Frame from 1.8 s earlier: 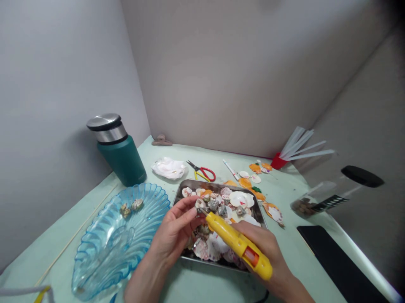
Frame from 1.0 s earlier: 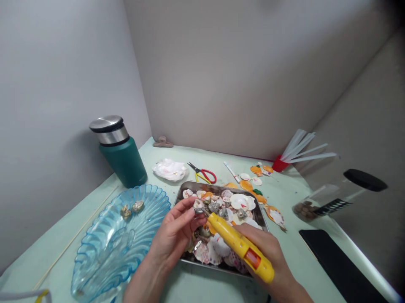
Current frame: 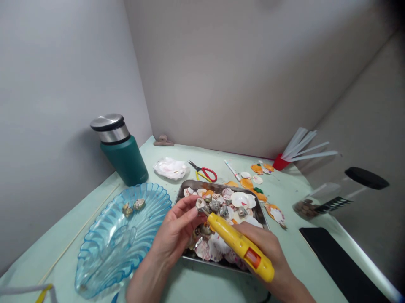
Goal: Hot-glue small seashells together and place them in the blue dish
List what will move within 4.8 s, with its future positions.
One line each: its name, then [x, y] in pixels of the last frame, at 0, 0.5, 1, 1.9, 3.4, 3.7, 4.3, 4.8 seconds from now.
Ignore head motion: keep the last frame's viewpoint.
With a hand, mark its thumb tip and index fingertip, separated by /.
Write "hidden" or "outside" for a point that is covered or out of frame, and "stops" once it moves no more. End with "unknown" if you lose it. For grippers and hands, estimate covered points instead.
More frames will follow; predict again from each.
yellow hot glue gun: [241, 246] [243, 244] [242, 242] [242, 244] [246, 230] [245, 229] [243, 230] [247, 226]
gray spiral seashell: [202, 206] [200, 206] [202, 207] [201, 207] [197, 203] [186, 207] [128, 210] [135, 214]
left hand: [200, 208]/[199, 199] [200, 207]/[197, 198] [200, 208]/[199, 199] [200, 208]/[199, 200] [195, 205]/[195, 195] [185, 210]/[182, 205] [126, 203]/[129, 196] [154, 203]/[159, 202]
right hand: [239, 252]/[229, 235] [240, 254]/[230, 233] [241, 253]/[231, 233] [240, 252]/[232, 233] [238, 234]/[235, 225] [235, 237]/[235, 225] [235, 239]/[234, 226] [236, 234]/[238, 226]

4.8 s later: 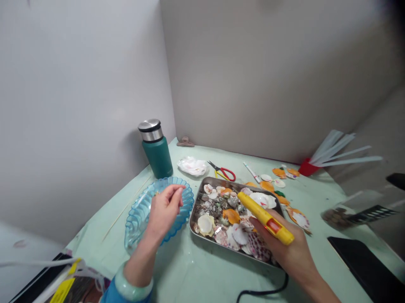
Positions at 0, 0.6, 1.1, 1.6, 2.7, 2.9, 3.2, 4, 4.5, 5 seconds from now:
yellow hot glue gun: [265, 218] [267, 215] [266, 214] [267, 215] [271, 218] [270, 220] [275, 216] [267, 222] [263, 223] [262, 224]
small flat pinkish-white seashell: hidden hidden hidden hidden [241, 222] [242, 222] [246, 217] [225, 198] [222, 200] [221, 199]
left hand: [183, 189]/[186, 190] [207, 214]/[212, 215] [205, 207]/[207, 210] [220, 227]/[223, 231] [242, 222]/[236, 218] [245, 227]/[239, 219] [248, 221]/[242, 215] [226, 196]/[222, 195] [224, 198]/[220, 198] [222, 197]/[219, 197]
right hand: [254, 223]/[256, 218] [258, 219]/[258, 215] [258, 218]/[258, 216] [258, 218]/[259, 216] [249, 227]/[248, 220] [249, 226]/[249, 220] [253, 220]/[253, 217] [253, 228]/[250, 223] [251, 226]/[250, 229] [250, 228]/[254, 237]

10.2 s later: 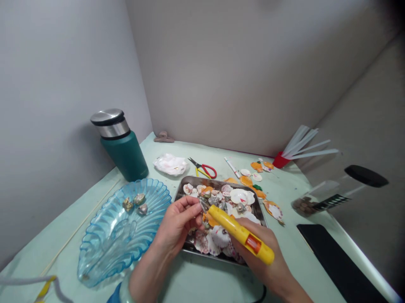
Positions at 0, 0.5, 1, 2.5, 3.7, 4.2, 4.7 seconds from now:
yellow hot glue gun: [240, 234] [242, 235] [243, 235] [254, 193] [244, 232] stops
right hand: [232, 237]/[232, 238] [232, 239]/[233, 240] [231, 238]/[233, 238] [248, 199]/[252, 206] [230, 237]/[238, 245] [231, 236]/[234, 241] [233, 239]/[233, 241]

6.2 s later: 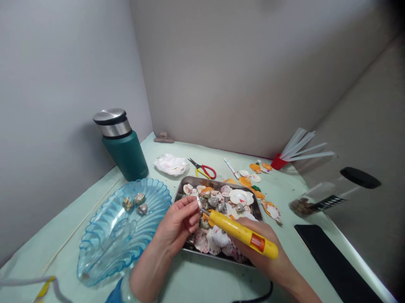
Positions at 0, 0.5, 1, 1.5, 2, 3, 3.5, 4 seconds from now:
right hand: [232, 239]/[234, 241] [234, 239]/[236, 241] [234, 238]/[234, 239] [240, 247]/[234, 230] [240, 247]/[232, 236] stops

